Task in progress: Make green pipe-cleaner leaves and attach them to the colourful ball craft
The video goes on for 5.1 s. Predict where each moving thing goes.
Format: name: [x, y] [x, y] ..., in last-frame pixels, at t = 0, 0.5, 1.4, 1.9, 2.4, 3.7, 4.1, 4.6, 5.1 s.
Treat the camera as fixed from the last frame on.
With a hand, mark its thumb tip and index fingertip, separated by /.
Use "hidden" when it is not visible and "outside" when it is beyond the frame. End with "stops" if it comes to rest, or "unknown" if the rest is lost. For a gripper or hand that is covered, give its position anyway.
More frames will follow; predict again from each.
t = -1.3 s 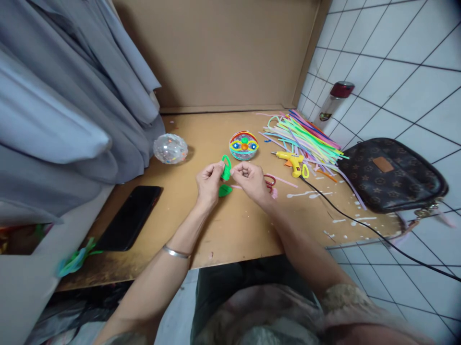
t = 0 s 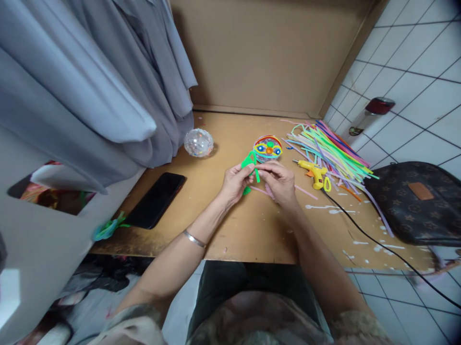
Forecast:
green pipe-cleaner leaf: [250, 162] [252, 162] [258, 168] [260, 169] [256, 175] [260, 173] [258, 175] [254, 173] [255, 172]
left hand: [258, 165]/[253, 171] [260, 168]/[255, 174] [267, 176]/[260, 181] [269, 179]/[262, 182] [256, 166]/[253, 171] [259, 167]/[260, 171] [260, 167]/[258, 173] [256, 163]/[252, 172] [259, 167]/[254, 174]
right hand: [258, 171]/[253, 169] [258, 169]/[258, 171] [260, 172]/[264, 174] [263, 172]/[268, 175] [255, 174]/[261, 175] [257, 172]/[258, 171] [256, 173]/[260, 170] [255, 175]/[258, 176] [254, 174]/[258, 177]

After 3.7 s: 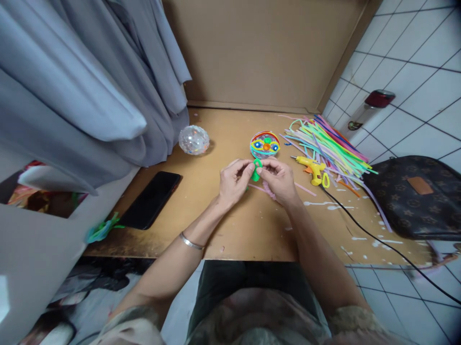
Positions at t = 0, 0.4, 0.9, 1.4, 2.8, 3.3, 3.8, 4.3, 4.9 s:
green pipe-cleaner leaf: [256, 171] [254, 173] [250, 170] [251, 170] [243, 164] [237, 157] [250, 168] [252, 168] [253, 174]
long green pipe cleaner: hidden hidden hidden hidden [279, 102] [244, 151] [252, 163] [262, 160] [272, 158]
left hand: [256, 165]/[257, 168] [257, 165]/[255, 170] [252, 160]/[249, 170] [256, 164]/[251, 171] [248, 156]/[244, 163] [240, 151]/[235, 147] [254, 163]/[252, 162] [255, 164]/[253, 162] [259, 168]/[255, 173]
right hand: [253, 169]/[255, 168] [252, 170]/[257, 167] [252, 172]/[255, 173] [251, 171]/[255, 174] [278, 139]/[273, 138] [259, 164]/[261, 164] [253, 169]/[251, 167] [262, 164]/[260, 163] [273, 158]/[263, 160]

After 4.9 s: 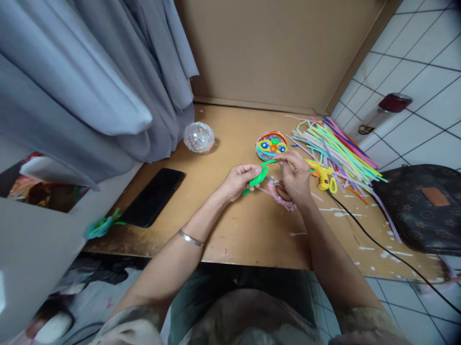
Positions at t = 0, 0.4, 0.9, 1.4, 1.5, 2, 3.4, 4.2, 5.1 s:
green pipe-cleaner leaf: [259, 176] [258, 174] [253, 172] [246, 167] [242, 164] [253, 173] [252, 173] [257, 174] [257, 176]
long green pipe cleaner: [279, 160] [305, 161] [299, 167] [285, 177] [281, 163] [283, 193] [265, 194] [229, 141] [231, 134]
left hand: [266, 170]/[261, 175] [264, 166]/[257, 173] [261, 162]/[254, 167] [251, 157]/[245, 162] [246, 153]/[241, 158] [262, 163]/[255, 167] [260, 171]/[263, 172] [263, 165]/[256, 171] [265, 166]/[257, 172]
right hand: [281, 160]/[270, 162] [276, 163]/[266, 162] [264, 169]/[259, 167] [253, 183]/[245, 182] [253, 183]/[245, 182] [261, 172]/[255, 168] [259, 172]/[257, 170] [266, 167]/[262, 169] [262, 168]/[262, 173]

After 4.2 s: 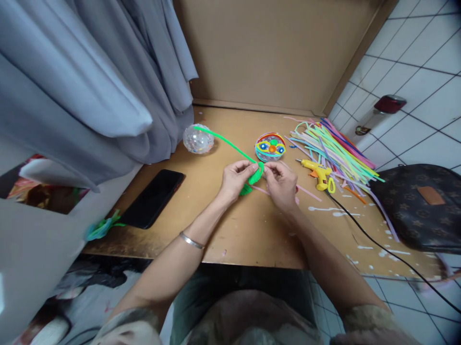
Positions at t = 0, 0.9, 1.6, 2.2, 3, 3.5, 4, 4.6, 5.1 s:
green pipe-cleaner leaf: [256, 174] [256, 176] [257, 177] [258, 177] [252, 171] [249, 166] [247, 165] [259, 176] [260, 180]
long green pipe cleaner: [228, 143] [230, 135] [234, 135] [237, 133] [250, 158] [269, 168] [270, 165] [291, 153] [295, 156]
left hand: [262, 165]/[256, 171] [264, 167]/[256, 173] [264, 168]/[257, 173] [266, 168]/[257, 173] [259, 162]/[251, 168] [255, 159]/[249, 157] [251, 156]/[246, 158] [265, 169]/[260, 168] [268, 170]/[258, 179]
right hand: [265, 168]/[261, 170] [261, 168]/[262, 173] [259, 170]/[262, 173] [257, 170]/[262, 173] [275, 174]/[273, 177] [290, 173]/[286, 170] [284, 162]/[280, 164] [266, 162]/[266, 172] [265, 163]/[269, 177]

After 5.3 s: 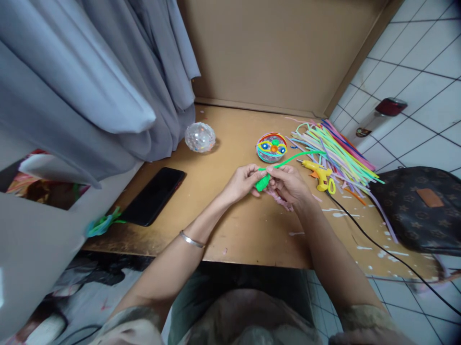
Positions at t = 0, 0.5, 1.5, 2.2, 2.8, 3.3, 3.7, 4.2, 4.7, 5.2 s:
green pipe-cleaner leaf: [263, 181] [263, 179] [262, 177] [259, 177] [255, 173] [256, 175] [259, 179] [257, 179] [256, 178] [255, 174]
long green pipe cleaner: [297, 156] [297, 153] [289, 134] [285, 139] [263, 188] [259, 197] [265, 189] [255, 205] [266, 209] [264, 205]
left hand: [272, 172]/[263, 178] [271, 174]/[266, 177] [274, 176]/[266, 184] [266, 177]/[261, 183] [268, 173]/[259, 179] [270, 171]/[262, 179] [267, 170]/[263, 178] [269, 166]/[261, 177] [269, 166]/[260, 175] [264, 163]/[257, 171]
right hand: [265, 168]/[269, 176] [270, 168]/[272, 170] [268, 167]/[273, 176] [263, 170]/[270, 174] [267, 172]/[259, 175] [263, 170]/[266, 175] [263, 171]/[267, 172] [261, 171]/[264, 173] stops

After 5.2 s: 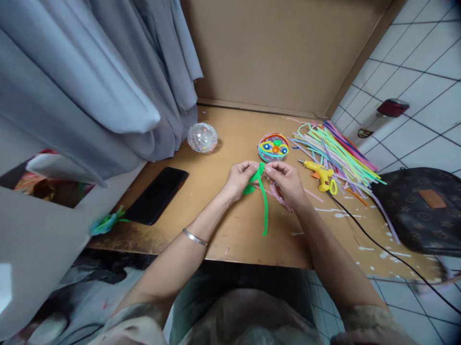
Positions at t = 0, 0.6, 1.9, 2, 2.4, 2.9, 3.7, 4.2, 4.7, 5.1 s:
long green pipe cleaner: [266, 205] [265, 207] [288, 189] [292, 185] [286, 196] [275, 200] [276, 200] [267, 169] [269, 157] [266, 153]
left hand: [266, 163]/[259, 171] [267, 164]/[259, 172] [264, 165]/[259, 172] [264, 164]/[258, 171] [262, 163]/[257, 171] [261, 163]/[257, 170] [269, 167]/[261, 173] [266, 167]/[258, 174] [274, 183]/[265, 185] [276, 184]/[267, 180]
right hand: [263, 167]/[265, 171] [261, 171]/[264, 176] [260, 170]/[261, 176] [257, 170]/[260, 174] [261, 167]/[263, 174] [256, 177]/[261, 175] [260, 172]/[263, 175] [266, 174]/[262, 175] [269, 168]/[268, 167] [270, 169]/[269, 170]

